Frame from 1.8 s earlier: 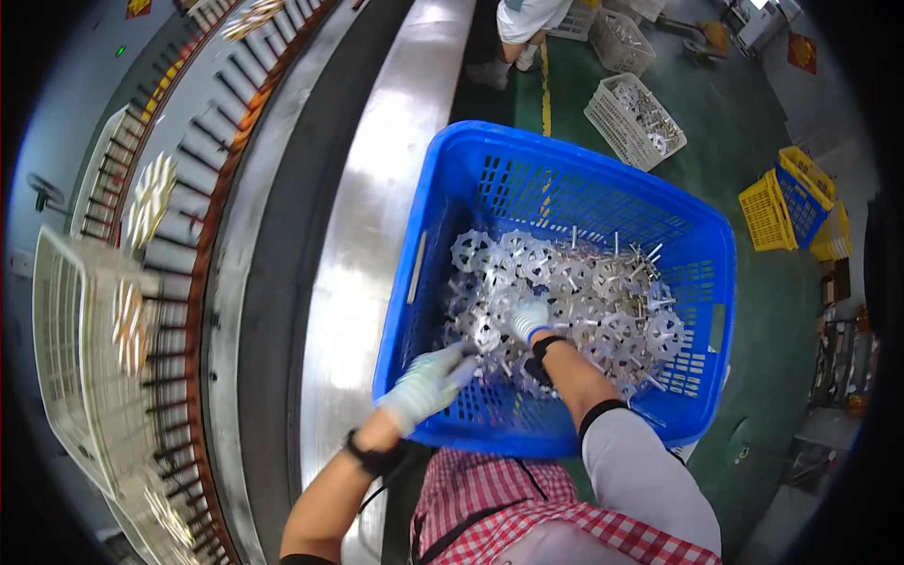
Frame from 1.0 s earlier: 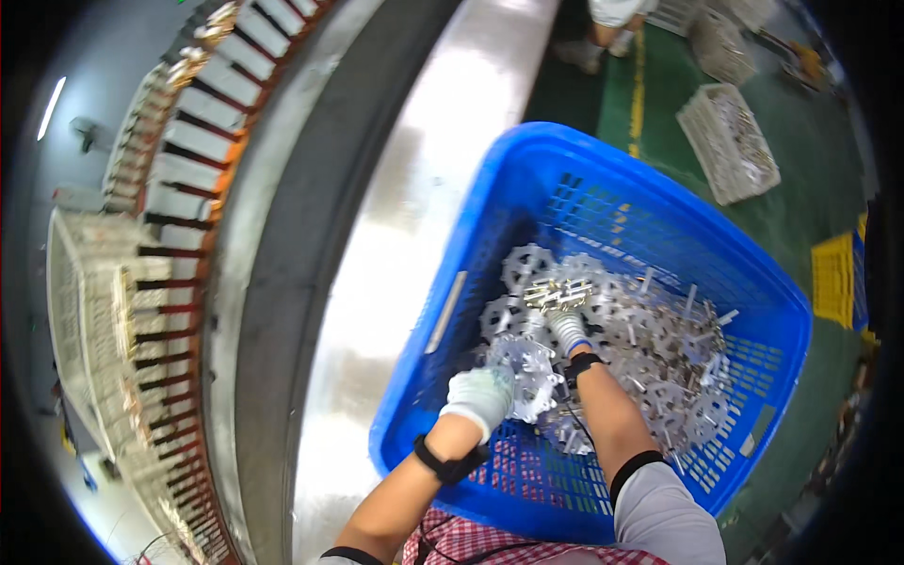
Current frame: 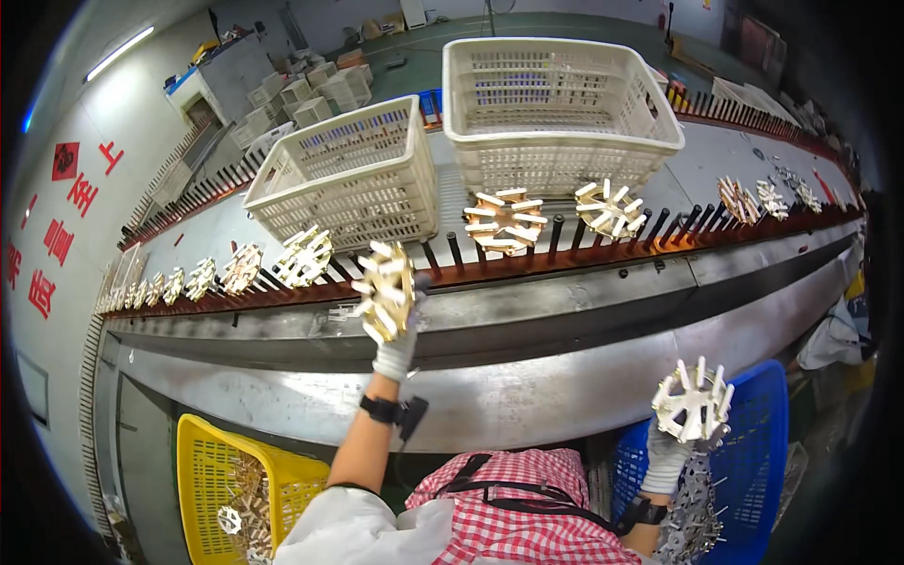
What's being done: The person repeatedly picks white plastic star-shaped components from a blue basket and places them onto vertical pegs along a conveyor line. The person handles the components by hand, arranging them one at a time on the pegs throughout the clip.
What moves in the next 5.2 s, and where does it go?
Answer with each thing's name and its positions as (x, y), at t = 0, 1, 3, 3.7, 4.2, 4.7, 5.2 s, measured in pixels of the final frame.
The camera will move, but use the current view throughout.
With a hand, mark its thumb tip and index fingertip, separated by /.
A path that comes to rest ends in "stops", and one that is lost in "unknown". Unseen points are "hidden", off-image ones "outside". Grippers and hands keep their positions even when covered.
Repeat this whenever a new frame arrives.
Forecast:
gold star wheel with white sticks: (386, 291) (341, 244) (571, 215) stops
gold star wheel with white sticks: (692, 400) (658, 337) (705, 197) stops
gold star wheel with white sticks: hidden (727, 342) (823, 286) (800, 189) (785, 185) stops
left hand: (418, 300)/(417, 290) (367, 267)/(359, 262) (789, 322)/(792, 307) (792, 214)/(791, 203) (777, 204)/(773, 192) (782, 216)/(775, 208) (750, 186)/(745, 179)
right hand: (676, 389)/(685, 372) (653, 360)/(652, 337) (802, 314)/(800, 291) (823, 304)/(824, 294) (830, 301)/(829, 295) (830, 275)/(828, 268) (837, 283)/(835, 278)

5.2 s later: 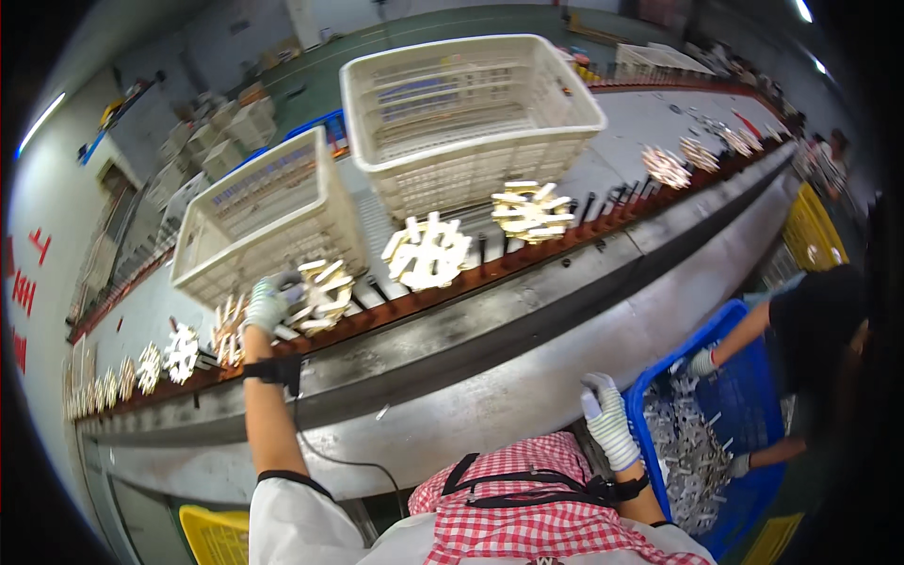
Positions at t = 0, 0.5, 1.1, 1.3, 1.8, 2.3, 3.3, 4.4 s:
gold star wheel with white sticks: hidden hidden hidden hidden (715, 369) (783, 317) (694, 99) (492, 129)
gold star wheel with white sticks: hidden hidden hidden hidden (731, 412) (744, 389) (822, 140) (798, 169)
left hand: (301, 290)/(300, 279) (301, 267)/(291, 254) (713, 382)/(704, 381) (673, 400)/(663, 398) (660, 410)/(661, 414) (737, 367)/(733, 372) (611, 185)/(599, 165) (437, 172)/(425, 171)
right hand: (591, 394)/(591, 381) (663, 418)/(664, 410) (688, 406)/(687, 404) (675, 411)/(672, 408) (696, 439)/(695, 441) (705, 420)/(704, 422) (775, 224)/(775, 214) (765, 246)/(753, 232)

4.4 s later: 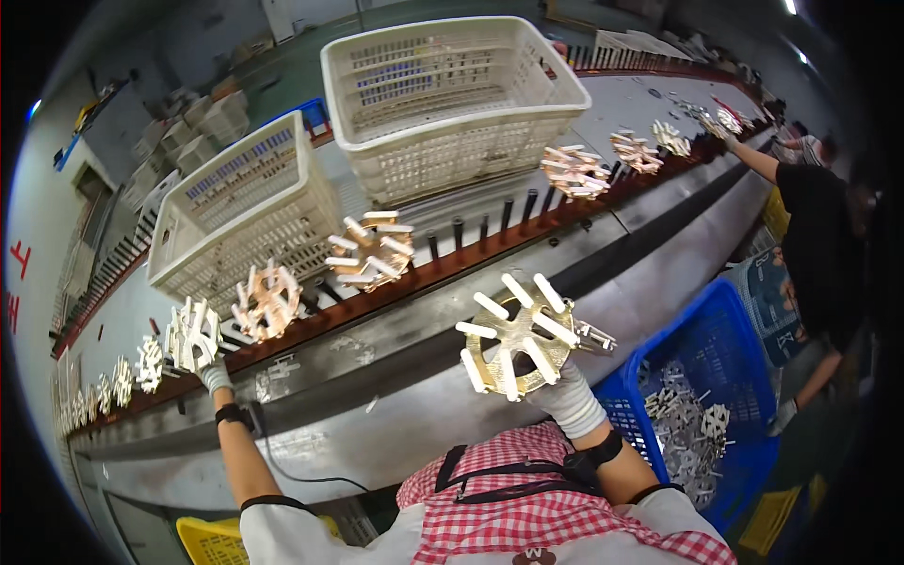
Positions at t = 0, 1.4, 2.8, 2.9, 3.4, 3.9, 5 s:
gold star wheel with white sticks: (517, 335) (463, 221) (582, 163) stops
gold star wheel with white sticks: (593, 336) (626, 270) (676, 240) (689, 230) (653, 122) (645, 134) (684, 121)
left hand: (205, 343)/(200, 341) (442, 263)/(428, 249) (692, 258)/(695, 231) (702, 243)/(699, 221) (680, 134)/(672, 124) (670, 142)/(663, 134) (712, 116)/(712, 100)
right hand: (561, 340)/(533, 327) (612, 265)/(596, 272) (695, 233)/(690, 213) (714, 221)/(709, 203) (775, 249)/(774, 239) (782, 246)/(779, 239) (789, 231)/(786, 229)

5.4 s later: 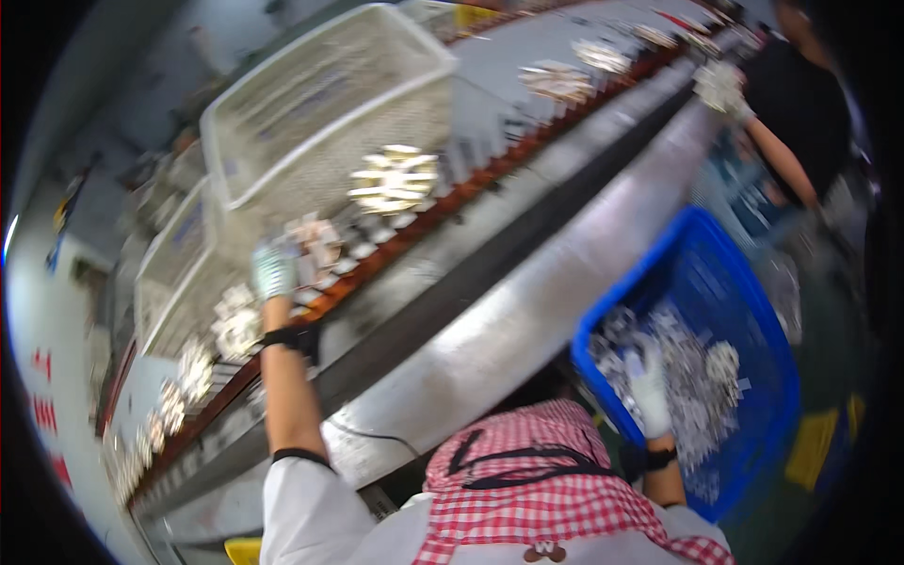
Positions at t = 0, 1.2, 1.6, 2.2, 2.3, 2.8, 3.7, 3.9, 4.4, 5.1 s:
gold star wheel with white sticks: hidden (707, 304) (702, 228) (550, 184) (537, 175) (309, 191) (253, 224) stops
copper star wheel with white sticks: hidden hidden hidden hidden hidden hidden (554, 126) (564, 144) (583, 123) (517, 86)
gold star wheel with white sticks: hidden hidden hidden hidden hidden (740, 243) (626, 155) (617, 193) (730, 170) (754, 159)
left hand: (286, 248)/(271, 251) (692, 340)/(681, 356) (682, 272)/(674, 273) (498, 209)/(516, 204) (467, 201)/(501, 185) (339, 205)/(323, 199) (507, 227)/(509, 211) (591, 216)/(583, 185) (581, 165)/(565, 149) (520, 108)/(510, 100)
right hand: (632, 353)/(633, 337) (692, 347)/(685, 361) (654, 358)/(656, 359) (636, 357)/(639, 357) (651, 345)/(653, 346) (729, 269)/(719, 274) (623, 187)/(595, 191) (597, 244)/(590, 204) (710, 171)/(695, 158) (731, 154)/(733, 141)

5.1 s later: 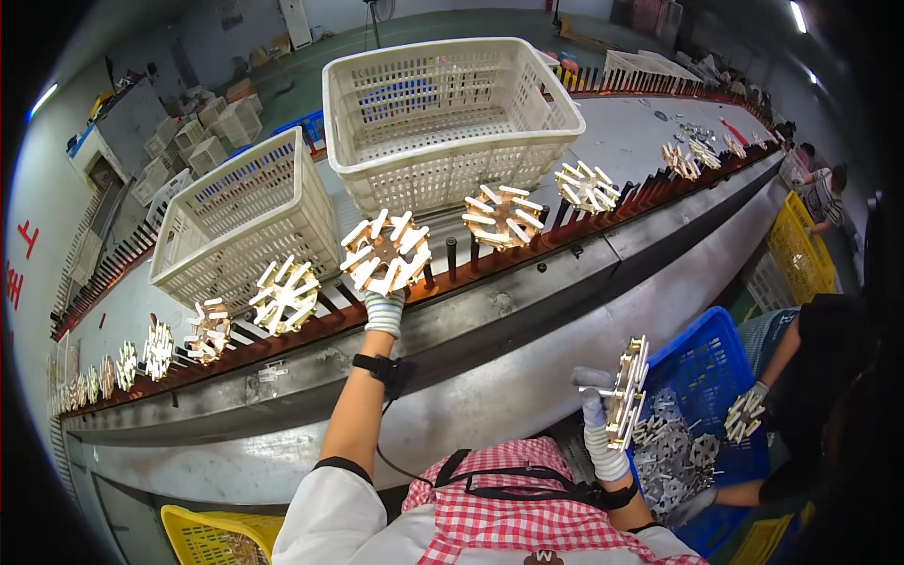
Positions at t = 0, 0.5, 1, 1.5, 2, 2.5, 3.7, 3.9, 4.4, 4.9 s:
copper star wheel with white sticks: (386, 253) (356, 262) (369, 252) (369, 252) (369, 252) (369, 252) hidden hidden hidden hidden
gold star wheel with white sticks: (627, 393) (606, 332) (623, 318) (659, 304) (675, 236) (578, 176) hidden hidden hidden hidden
gold star wheel with white sticks: (560, 487) (560, 487) (560, 487) (560, 487) (560, 487) (560, 487) (691, 396) (695, 381) (655, 389) (658, 377)
left hand: (393, 272)/(387, 260) (368, 282)/(362, 277) (624, 331)/(623, 300) (639, 291)/(650, 289) (687, 236)/(679, 219) (593, 194)/(584, 179) (749, 282)/(743, 283) (753, 294)/(742, 293) (745, 288)/(737, 283) (721, 308)/(724, 298)
right hand: (582, 392)/(608, 361) (627, 325)/(607, 313) (641, 310)/(624, 298) (687, 273)/(674, 265) (714, 254)/(708, 245) (744, 293)/(736, 291) (724, 363)/(722, 369) (751, 325)/(744, 327) (703, 333)/(699, 336) (691, 364)/(688, 369)

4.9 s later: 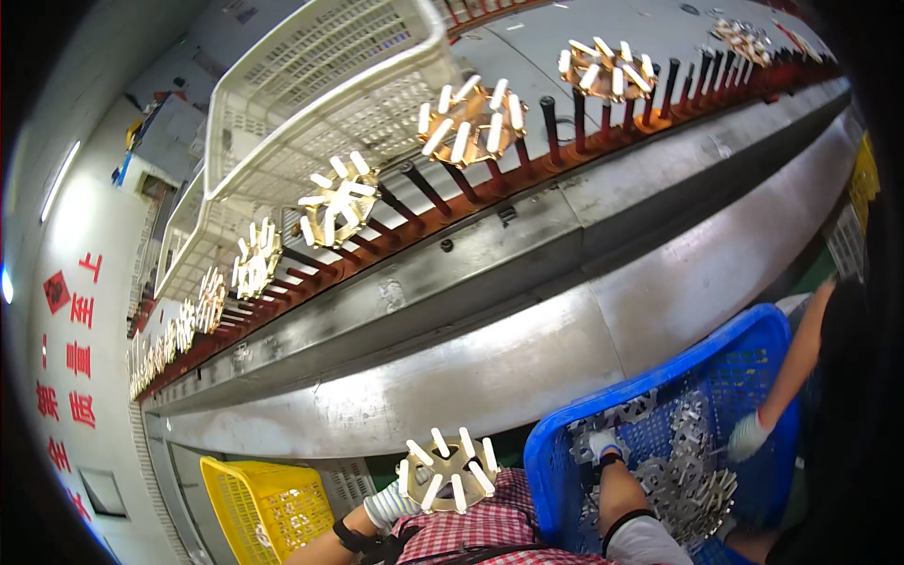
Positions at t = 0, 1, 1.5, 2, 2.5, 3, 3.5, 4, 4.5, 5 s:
gold star wheel with white sticks: (448, 470) (540, 324) (504, 86) (478, 95) (701, 63) (668, 68) (717, 40) stops
copper star wheel with white sticks: hidden (738, 416) (822, 361) hidden hidden hidden hidden hidden hidden hidden
left hand: (432, 483)/(449, 470) (578, 345)/(583, 300) (500, 105)/(476, 96) (501, 119)/(484, 106) (702, 94)/(690, 76) (669, 94)/(655, 78) unknown
right hand: (590, 434)/(591, 434) (739, 414)/(742, 393) (832, 357)/(824, 310) unknown

